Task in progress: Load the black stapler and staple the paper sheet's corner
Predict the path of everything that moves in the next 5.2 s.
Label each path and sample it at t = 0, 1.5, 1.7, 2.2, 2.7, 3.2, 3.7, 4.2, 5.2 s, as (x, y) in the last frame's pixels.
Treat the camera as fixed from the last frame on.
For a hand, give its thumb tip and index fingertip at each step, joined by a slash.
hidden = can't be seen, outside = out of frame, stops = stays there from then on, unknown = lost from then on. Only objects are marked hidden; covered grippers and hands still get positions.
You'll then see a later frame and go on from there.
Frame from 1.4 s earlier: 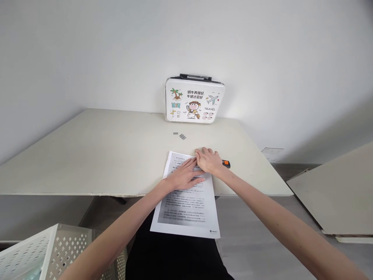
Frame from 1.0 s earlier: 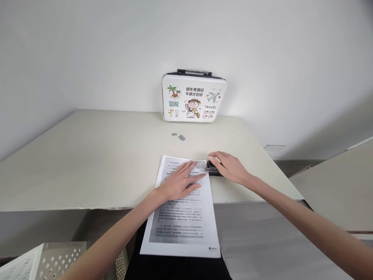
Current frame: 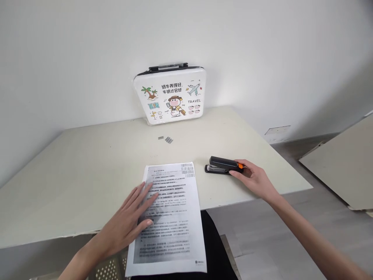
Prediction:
black stapler: (224, 166) (192, 172) (172, 177) (170, 177) (169, 179) (164, 192) (163, 198) (171, 189) (170, 170)
printed paper sheet: (168, 214) (231, 154) stops
left hand: (151, 219)/(158, 194) (151, 178)/(155, 169) (143, 178)/(147, 172) (131, 176)/(140, 171) (127, 177)/(139, 172) (135, 180)/(142, 177) (147, 181)/(153, 177) (154, 179)/(156, 176) (148, 185)/(150, 175)
right hand: (231, 171)/(231, 165) (201, 175)/(201, 168) (181, 179)/(181, 172) (187, 171)/(180, 171) (182, 176)/(179, 173) (185, 192)/(171, 188) (185, 199)/(167, 201) (194, 192)/(174, 192) (174, 174)/(177, 167)

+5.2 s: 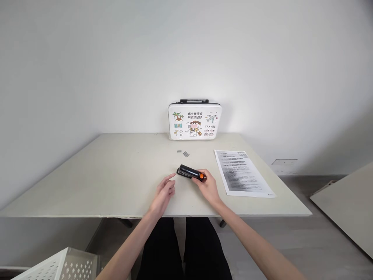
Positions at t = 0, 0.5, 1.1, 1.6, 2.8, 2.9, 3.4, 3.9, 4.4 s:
black stapler: (191, 173) (165, 157) (167, 154) stops
short staple strip: hidden (168, 189) hidden hidden (270, 172) stops
left hand: (175, 181)/(175, 175) (159, 179)/(166, 176) (160, 176)/(171, 174) (162, 174)/(171, 172) (163, 177)/(170, 172) stops
right hand: (194, 178)/(196, 173) (169, 159)/(170, 155) (169, 193)/(166, 188) (263, 173)/(260, 170) (203, 189)/(201, 195) (204, 190)/(202, 196) (204, 189)/(203, 194) (235, 172)/(235, 161) (231, 179)/(232, 167)

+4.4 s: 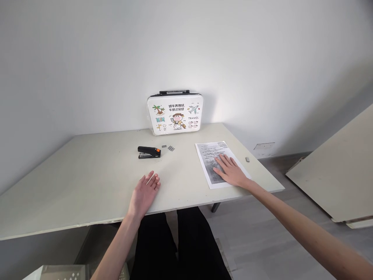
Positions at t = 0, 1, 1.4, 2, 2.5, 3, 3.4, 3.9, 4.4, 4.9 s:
black stapler: (149, 152) (149, 152) (149, 152) (150, 152) (151, 151) (203, 181) (206, 181) stops
printed paper sheet: (220, 163) (176, 190) (154, 197) (154, 195) (154, 195) (154, 195) (154, 195) (154, 195) (154, 195) (147, 194)
left hand: (147, 177)/(152, 172) (166, 185)/(167, 179) (145, 191)/(150, 179) (149, 161)/(152, 153) (150, 151)/(150, 149) (202, 182)/(201, 177) (205, 187)/(201, 178) (199, 186)/(194, 186) (185, 189)/(183, 184) (166, 189)/(165, 173)
right hand: (215, 169)/(215, 158) (165, 197)/(171, 179) (157, 209)/(156, 192) (217, 180)/(212, 179) (216, 179)/(212, 180) (221, 171)/(216, 175) (220, 173)/(215, 175) (216, 177)/(212, 176) (212, 185)/(211, 178) (211, 186)/(211, 179)

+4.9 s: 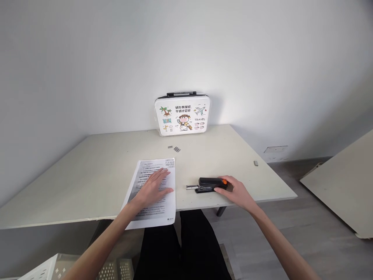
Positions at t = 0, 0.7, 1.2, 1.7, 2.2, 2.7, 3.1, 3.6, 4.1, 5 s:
printed paper sheet: (152, 192) (152, 190) (152, 190) (152, 190) (152, 190) (152, 190) (152, 190) (152, 190) (155, 207) (172, 225)
short staple strip: (170, 147) hidden hidden (178, 179) (191, 186) hidden hidden hidden hidden hidden
left hand: (171, 188)/(171, 173) (169, 150)/(173, 146) (164, 152)/(165, 154) (177, 181)/(179, 179) (193, 187)/(193, 186) (190, 191)/(188, 190) (202, 192)/(196, 189) (180, 167)/(176, 168) (168, 164)/(165, 166) (183, 191)/(188, 188)

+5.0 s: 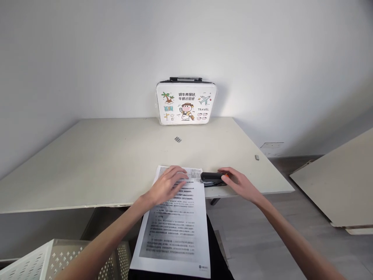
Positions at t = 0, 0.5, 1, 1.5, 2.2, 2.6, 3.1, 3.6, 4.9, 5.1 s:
black stapler: (214, 179) (207, 179) (205, 178) (204, 179) (205, 179) (205, 179) (205, 180) (205, 180) (220, 175) (225, 172)
printed paper sheet: (175, 216) (177, 219) (178, 205) (176, 208) (177, 207) (178, 206) (178, 205) (178, 205) (175, 206) (174, 206)
left hand: (185, 183)/(189, 179) (193, 205)/(202, 189) stops
right hand: (222, 176)/(218, 174) (199, 166)/(197, 172) (196, 167)/(195, 173) (195, 169)/(195, 174) (195, 169)/(195, 175) (195, 169)/(195, 176) (196, 169)/(194, 175) (198, 172)/(196, 176) (219, 179)/(221, 175) (223, 175)/(226, 173)

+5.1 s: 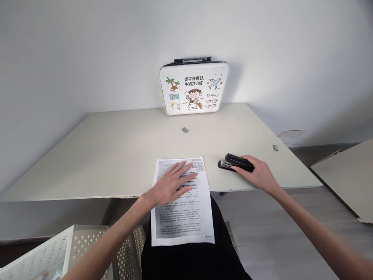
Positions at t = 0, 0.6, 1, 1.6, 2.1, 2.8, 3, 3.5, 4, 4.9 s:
black stapler: (236, 163) (243, 158) (245, 156) (245, 155) (257, 158) (196, 164) (186, 163) (187, 163) (186, 163) (198, 175)
printed paper sheet: (181, 200) (191, 193) (205, 178) (216, 169) (237, 142) stops
left hand: (191, 189)/(198, 174) (197, 177)/(203, 165) (210, 167)/(214, 159) (200, 189)/(206, 168) (231, 161)/(229, 143) (174, 162)/(175, 154) (165, 160)/(167, 154) (157, 156)/(161, 153) (149, 154)/(159, 153) (175, 160)/(182, 159)
right hand: (234, 166)/(237, 164) (240, 160)/(242, 159) (245, 156)/(245, 156) (245, 156)/(246, 155) (256, 161)/(259, 157) (196, 167)/(197, 162) (184, 165)/(186, 160) (202, 156)/(195, 154) (191, 163)/(190, 159) (207, 181)/(195, 183)

